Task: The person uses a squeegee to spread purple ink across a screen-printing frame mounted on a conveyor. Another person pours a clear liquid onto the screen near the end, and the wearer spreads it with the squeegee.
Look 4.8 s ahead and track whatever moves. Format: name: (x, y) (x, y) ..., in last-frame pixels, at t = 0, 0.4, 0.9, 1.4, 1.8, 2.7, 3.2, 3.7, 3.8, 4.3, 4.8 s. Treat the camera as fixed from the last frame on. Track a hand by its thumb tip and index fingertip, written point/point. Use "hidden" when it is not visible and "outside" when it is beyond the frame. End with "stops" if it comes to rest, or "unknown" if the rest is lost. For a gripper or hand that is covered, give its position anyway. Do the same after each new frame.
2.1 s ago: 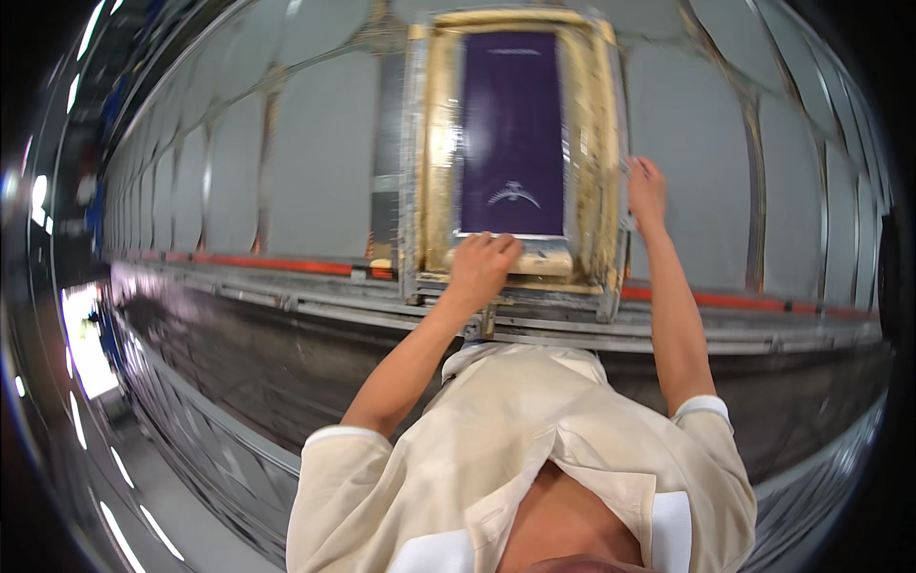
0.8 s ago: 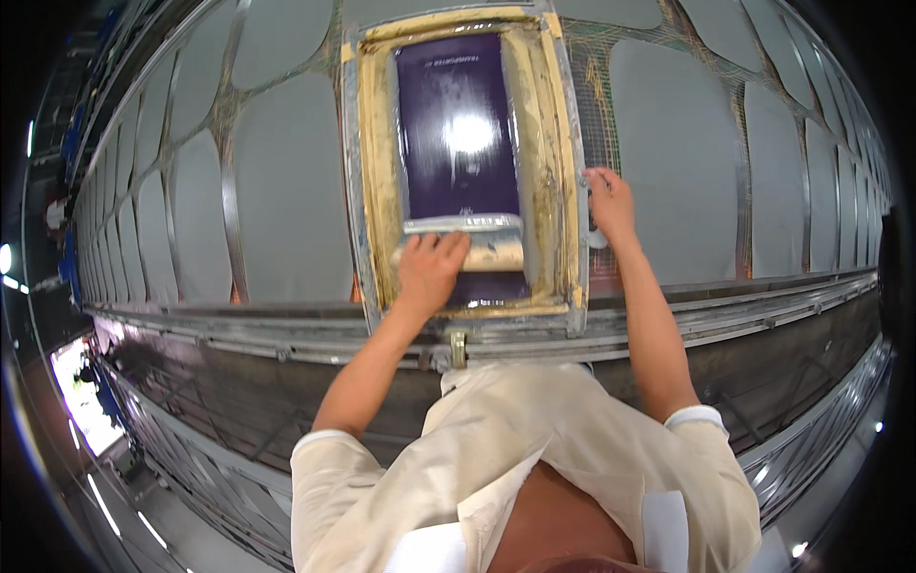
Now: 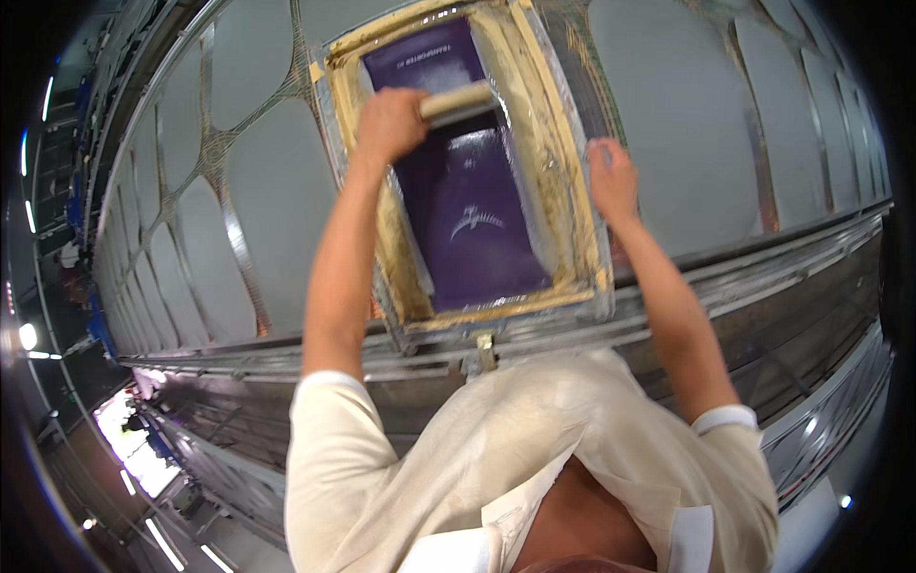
wooden-handled squeegee: (437, 106) (467, 237) (409, 21) (483, 294) (478, 281) (352, 211) (317, 43) (383, 294) (381, 298) (314, 42) (383, 304)
screen-printing frame with purple mesh: (458, 169) (456, 154) (457, 154) (458, 168) (445, 150) (364, 175) (365, 177) stops
left hand: (425, 119)/(432, 107) (451, 238)/(466, 222) (405, 39)/(402, 21) (475, 293)/(485, 280) (463, 292)/(473, 270) (340, 222)/(349, 198) (310, 59)/(313, 42) (364, 292)/(378, 275) (365, 298)/(377, 283) (308, 59)/(310, 40) (367, 305)/(378, 288)
right hand: (591, 144)/(593, 143) (585, 138)/(588, 138) (589, 152)/(594, 156) (587, 134)/(586, 138) (595, 115)/(591, 116) (500, 155)/(505, 157) (504, 161)/(505, 164) (492, 143)/(497, 141) (491, 141)/(498, 141) (500, 162)/(501, 166) (496, 143)/(494, 147)

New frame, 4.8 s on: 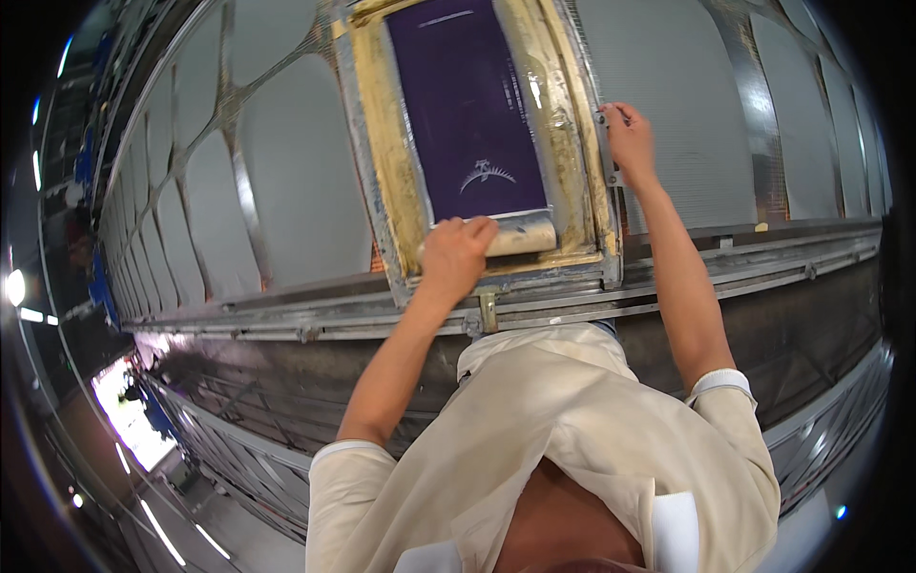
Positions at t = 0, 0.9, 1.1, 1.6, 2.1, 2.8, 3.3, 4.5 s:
wooden-handled squeegee: (492, 241) (326, 306) (317, 255) (285, 64) (320, 256) (290, 77) (320, 275) (225, 205)
screen-printing frame with purple mesh: (474, 126) (321, 169) (322, 168) (321, 171) (320, 174) (319, 181) (323, 173) (247, 207)
left hand: (473, 241)/(490, 223) (326, 308)/(325, 292) (311, 266)/(317, 248) (280, 76)/(280, 64) (308, 261)/(317, 247) (286, 95)/(286, 78) (316, 277)/(318, 264) (220, 212)/(222, 201)
right hand: (607, 108)/(601, 112) (404, 145)/(408, 147) (406, 150)/(413, 152) (405, 161)/(413, 165) (400, 147)/(410, 147) (402, 158)/(411, 159) (399, 137)/(409, 134) (299, 225)/(306, 209)

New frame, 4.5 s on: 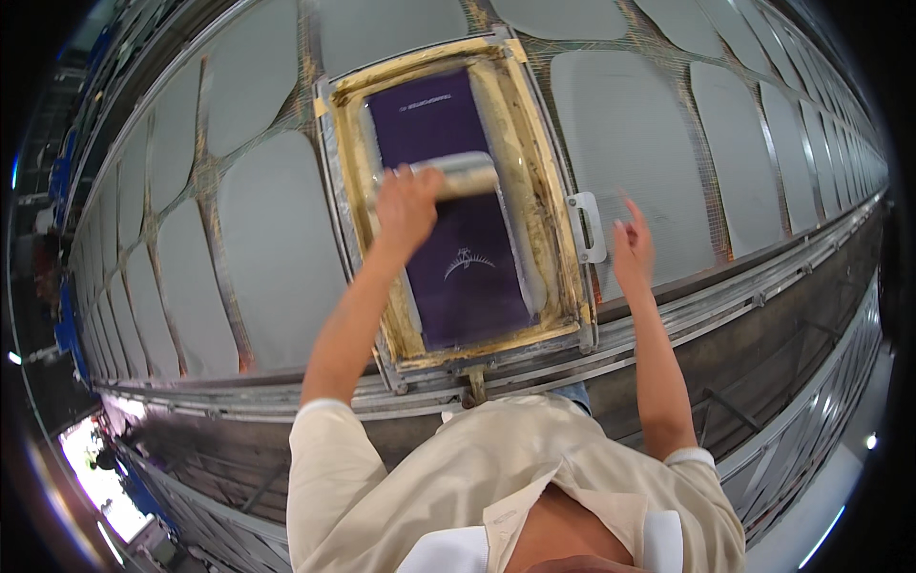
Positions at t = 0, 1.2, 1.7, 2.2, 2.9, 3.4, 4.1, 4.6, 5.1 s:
wooden-handled squeegee: (437, 183) (526, 256) (455, 279) (390, 267) (375, 146) (387, 117) (429, 96) (481, 302) (426, 79)
left hand: (418, 196)/(432, 177) (512, 254)/(540, 257) (438, 291)/(441, 280) (404, 280)/(387, 282) (387, 161)/(370, 161) (395, 131)/(371, 128) (419, 110)/(419, 98) (463, 314)/(477, 303) (410, 90)/(413, 79)
right hand: (616, 223)/(622, 205) (672, 312)/(672, 300) (673, 312)/(673, 301) (667, 306)/(663, 296) (669, 317)/(666, 311) (672, 320)/(668, 315) (678, 321)/(673, 315) (672, 305)/(670, 298) (678, 325)/(674, 319)

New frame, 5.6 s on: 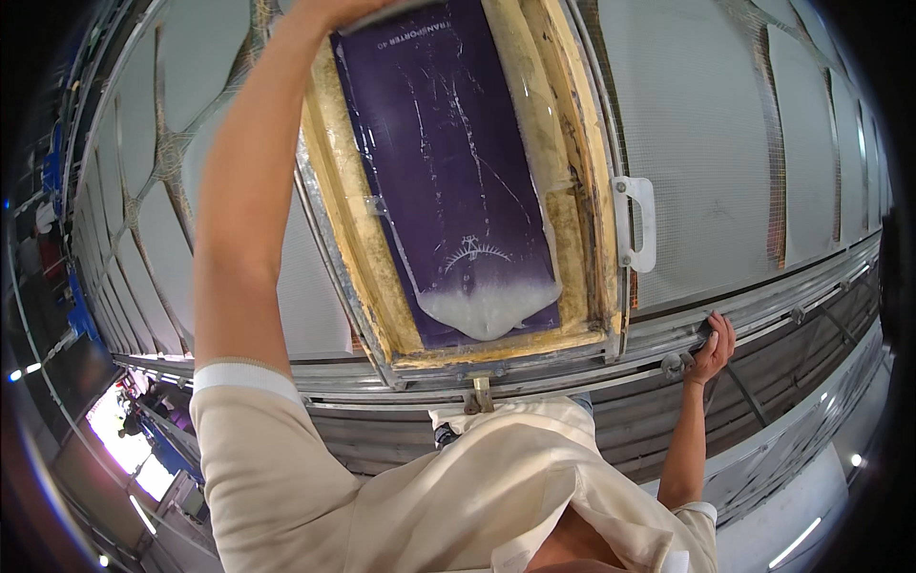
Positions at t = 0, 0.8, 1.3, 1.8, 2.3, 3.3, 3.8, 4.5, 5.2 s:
wooden-handled squeegee: (375, 6) (496, 310) (322, 323) (316, 371) (231, 143) (295, 329) (222, 92) (307, 343) (224, 365)
screen-printing frame with purple mesh: (452, 160) (458, 167) (293, 221) (281, 238) (266, 236) (272, 239) (264, 234) (285, 237) (197, 273)
left hand: (396, 0)/outside (475, 319)/(488, 301) (316, 333)/(315, 318) (310, 375)/(311, 361) (223, 159)/(224, 152) (283, 334)/(288, 323) (219, 112)/(217, 94) (301, 349)/(300, 341) (223, 368)/(220, 364)
right hand: (715, 333)/(711, 317) (633, 141)/(636, 133) (416, 184)/(421, 177) (390, 205)/(400, 197) (375, 229)/(386, 221) (370, 208)/(386, 195) (376, 233)/(389, 225) (395, 194)/(412, 185) (235, 256)/(243, 247)

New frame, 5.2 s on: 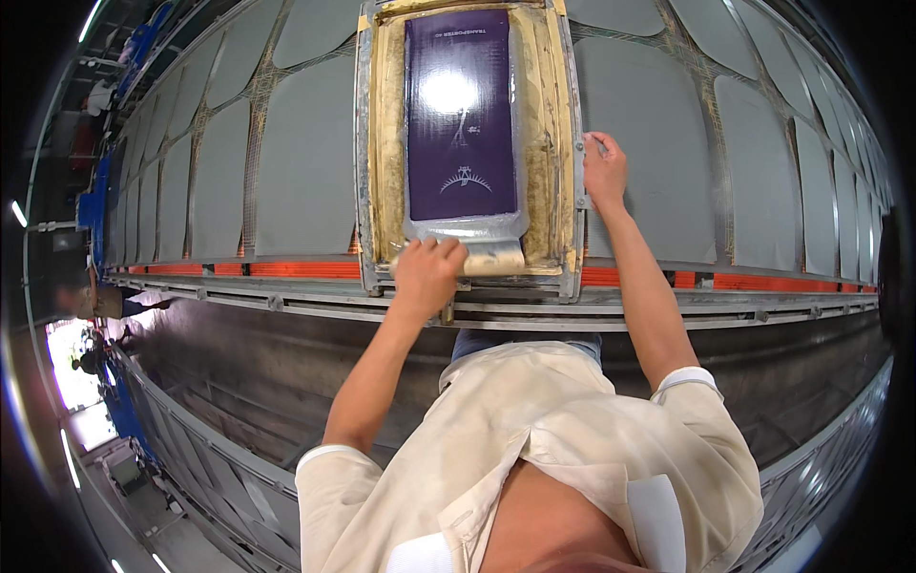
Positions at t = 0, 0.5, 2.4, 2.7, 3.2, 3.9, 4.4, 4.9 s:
wooden-handled squeegee: (461, 259) (459, 173) (475, 31) (474, 121) (466, 237) (327, 250) (333, 164) (359, 35)
screen-printing frame with purple mesh: (465, 136) (467, 138) (467, 144) (471, 145) (474, 145) (344, 145) stops
left hand: (449, 266)/(457, 255) (442, 179)/(458, 164) (454, 45)/(453, 32) (458, 131)/(459, 120) (451, 241)/(463, 227) (320, 257)/(328, 239) (322, 166)/(334, 151) (348, 47)/(353, 35)
right hand: (586, 138)/(585, 138) (588, 154)/(589, 157) (586, 166)/(584, 171) (589, 147)/(589, 149) (595, 142)/(598, 142) (449, 133)/(451, 133) (454, 143)/(460, 145) (447, 146)/(455, 152)

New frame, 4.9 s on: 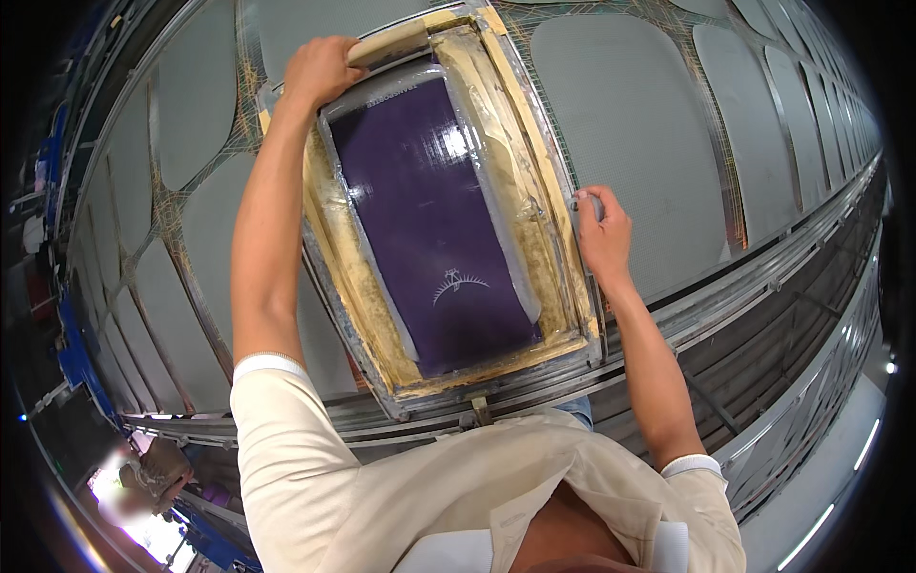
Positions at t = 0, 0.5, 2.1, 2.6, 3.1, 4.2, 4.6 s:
wooden-handled squeegee: (374, 50) (471, 328) (457, 342) (322, 405) (264, 264) (264, 279) (230, 135)
screen-printing frame with purple mesh: (431, 212) (429, 214) (422, 212) (280, 276) (289, 261) (283, 266) (282, 272)
left hand: (364, 71)/(361, 52) (448, 330)/(461, 314) (436, 347)/(445, 332) (320, 413)/(319, 394) (257, 280)/(259, 259) (257, 289)/(261, 274) (227, 155)/(225, 134)
right hand: (584, 194)/(583, 194) (570, 168)/(569, 166) (560, 157)/(554, 158) (388, 236)/(391, 228) (400, 240)/(403, 237) (394, 236)/(402, 230) (397, 248)/(400, 246)

